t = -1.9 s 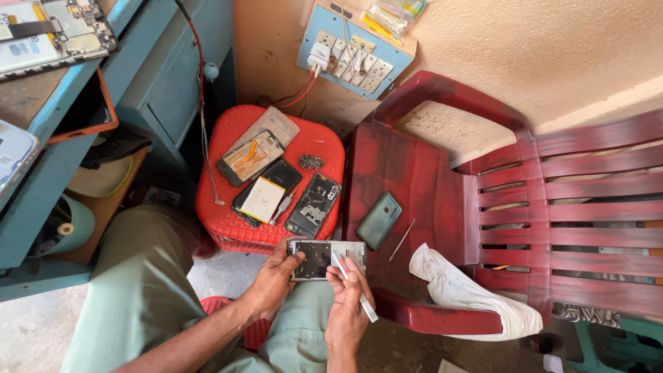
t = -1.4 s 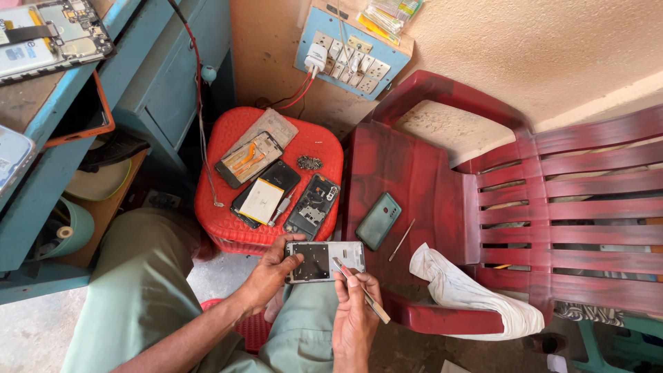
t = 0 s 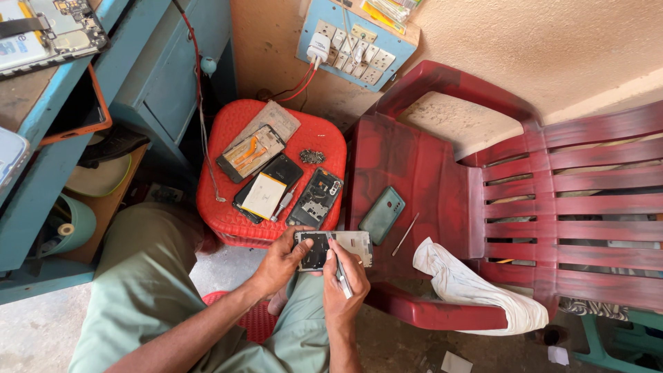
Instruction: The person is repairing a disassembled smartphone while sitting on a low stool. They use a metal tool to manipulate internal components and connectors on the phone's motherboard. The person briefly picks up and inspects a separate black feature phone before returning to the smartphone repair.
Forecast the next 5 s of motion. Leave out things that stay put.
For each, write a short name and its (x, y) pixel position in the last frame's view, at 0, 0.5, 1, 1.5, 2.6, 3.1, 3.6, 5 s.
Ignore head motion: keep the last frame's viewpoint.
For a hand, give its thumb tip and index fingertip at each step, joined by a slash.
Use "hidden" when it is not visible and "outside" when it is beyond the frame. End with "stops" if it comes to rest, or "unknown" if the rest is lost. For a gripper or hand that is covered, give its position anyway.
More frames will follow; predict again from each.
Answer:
flat metal tweezers: (340, 267) (336, 269) (331, 269) (326, 273) (326, 274) (350, 274) (350, 273) (340, 272)
right hand: (331, 253)/(335, 240) (328, 254)/(331, 241) (325, 253)/(328, 241) (321, 256)/(322, 246) (322, 259)/(322, 245) (348, 256)/(350, 243) (346, 258)/(349, 243) (338, 258)/(341, 246)

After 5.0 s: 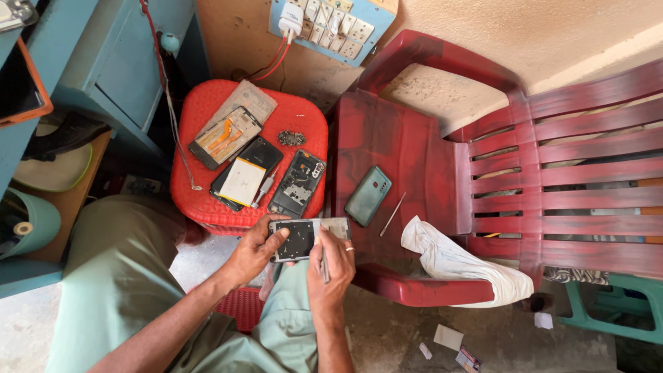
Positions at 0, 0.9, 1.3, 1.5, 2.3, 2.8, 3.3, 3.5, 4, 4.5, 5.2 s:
disassembled silver and black smartphone frame: (309, 239) (316, 245) (319, 242) stops
flat metal tweezers: (323, 256) (327, 264) (317, 261) (318, 260) (315, 259) (308, 260) stops
left hand: (284, 234)/(291, 225) (289, 239)/(293, 222) (294, 244)/(296, 234) stops
right hand: (321, 243)/(323, 230) (319, 246)/(320, 234) (308, 246)/(313, 237) (309, 245)/(314, 237) (307, 245)/(311, 235) (299, 247)/(303, 239) (291, 246)/(294, 236) (291, 246)/(295, 238) (304, 243)/(306, 233) (304, 243)/(308, 234) (299, 245)/(302, 235)

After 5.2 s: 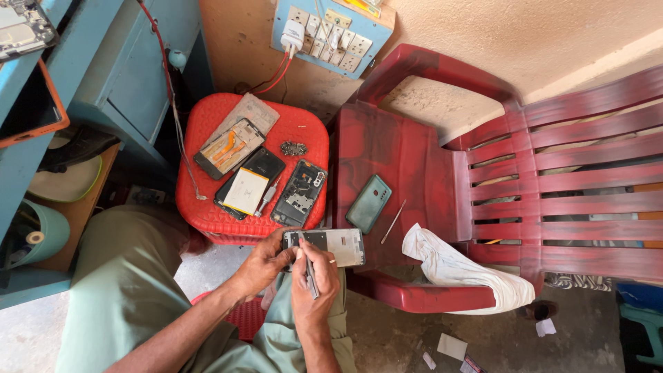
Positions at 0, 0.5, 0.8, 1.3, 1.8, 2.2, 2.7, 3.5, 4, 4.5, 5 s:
disassembled silver and black smartphone frame: (323, 250) (324, 247) (325, 248) (326, 248) (323, 249) (323, 249) (322, 250) (305, 256) (314, 250) stops
flat metal tweezers: (309, 266) (310, 265) (300, 266) (306, 267) (313, 266) (306, 265) (318, 265) (301, 266) (306, 248) (313, 264) (319, 260)
left hand: (296, 250)/(302, 234) (295, 249)/(301, 232) (294, 250)/(301, 228) (295, 250)/(300, 225) (294, 249)/(301, 228) (294, 249)/(301, 226) (296, 247)/(302, 229) (280, 237)/(275, 234) (287, 232)/(284, 229) (288, 230)/(280, 229) (272, 227)/(281, 232)
right hand: (301, 252)/(304, 242) (304, 250)/(306, 240) (292, 252)/(293, 243) (294, 251)/(298, 240) (302, 250)/(305, 241) (295, 252)/(299, 243) (308, 251)/(311, 242) (294, 249)/(297, 246) (303, 235)/(305, 234) (307, 245)/(309, 242) (312, 247)/(314, 240)

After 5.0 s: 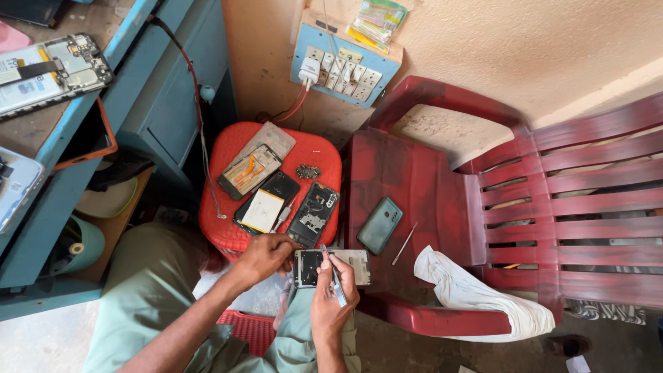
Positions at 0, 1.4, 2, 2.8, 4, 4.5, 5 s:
disassembled silver and black smartphone frame: (331, 267) (335, 267) (342, 278) stops
flat metal tweezers: (334, 277) (339, 275) (322, 293) (319, 290) stops
left hand: (289, 244)/(298, 249) (303, 240)/(297, 243) (315, 272)/(321, 269) stops
right hand: (327, 263)/(329, 257) (332, 264)/(334, 256) (313, 278)/(316, 265) stops

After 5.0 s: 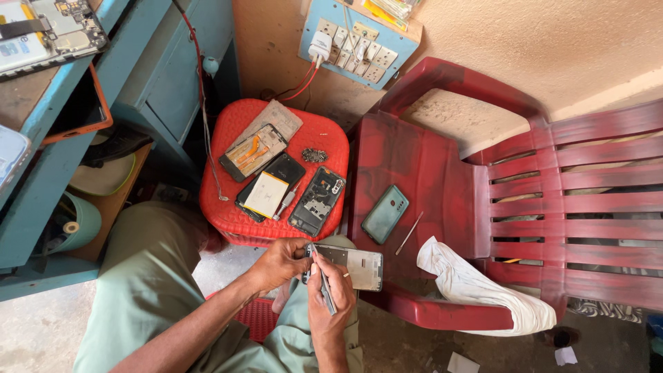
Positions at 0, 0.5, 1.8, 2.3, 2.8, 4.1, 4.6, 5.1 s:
flat metal tweezers: (323, 282) (322, 280) (328, 288) (332, 287) (328, 286) (336, 287) (331, 288) (541, 365)
right hand: (316, 267)/(318, 254) (316, 266)/(320, 256) (327, 265)/(330, 261) (325, 270)/(329, 262) (322, 269)/(325, 260) (332, 270)/(337, 260) (328, 271)/(328, 265) (546, 331)/(527, 324)

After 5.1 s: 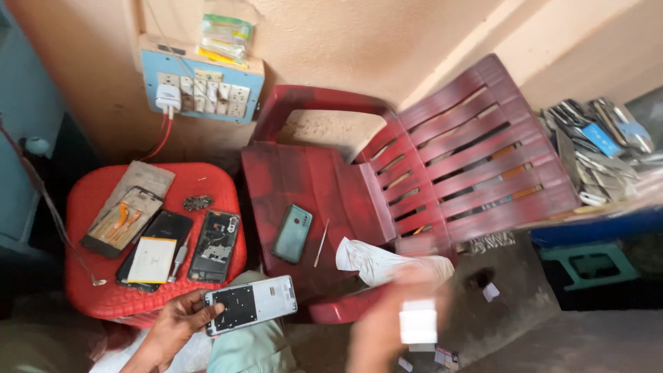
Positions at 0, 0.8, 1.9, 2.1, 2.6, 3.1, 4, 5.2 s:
flat metal tweezers: (418, 311) (256, 319) (237, 320) (238, 320) (283, 324) (305, 310) (342, 286) (268, 304)
left hand: (218, 309)/(223, 303) (228, 304)/(231, 302) (229, 305)/(236, 290) (229, 307)/(235, 293) (229, 310)/(232, 302) (224, 310)/(228, 303) (230, 290)/(231, 294) (237, 298)/(227, 294)
right hand: (413, 281)/(403, 281) (243, 308)/(246, 296) (228, 309)/(226, 298) (230, 309)/(228, 295) (271, 302)/(274, 293) (457, 251)/(446, 256) (327, 285)/(315, 283) (260, 295)/(260, 280)

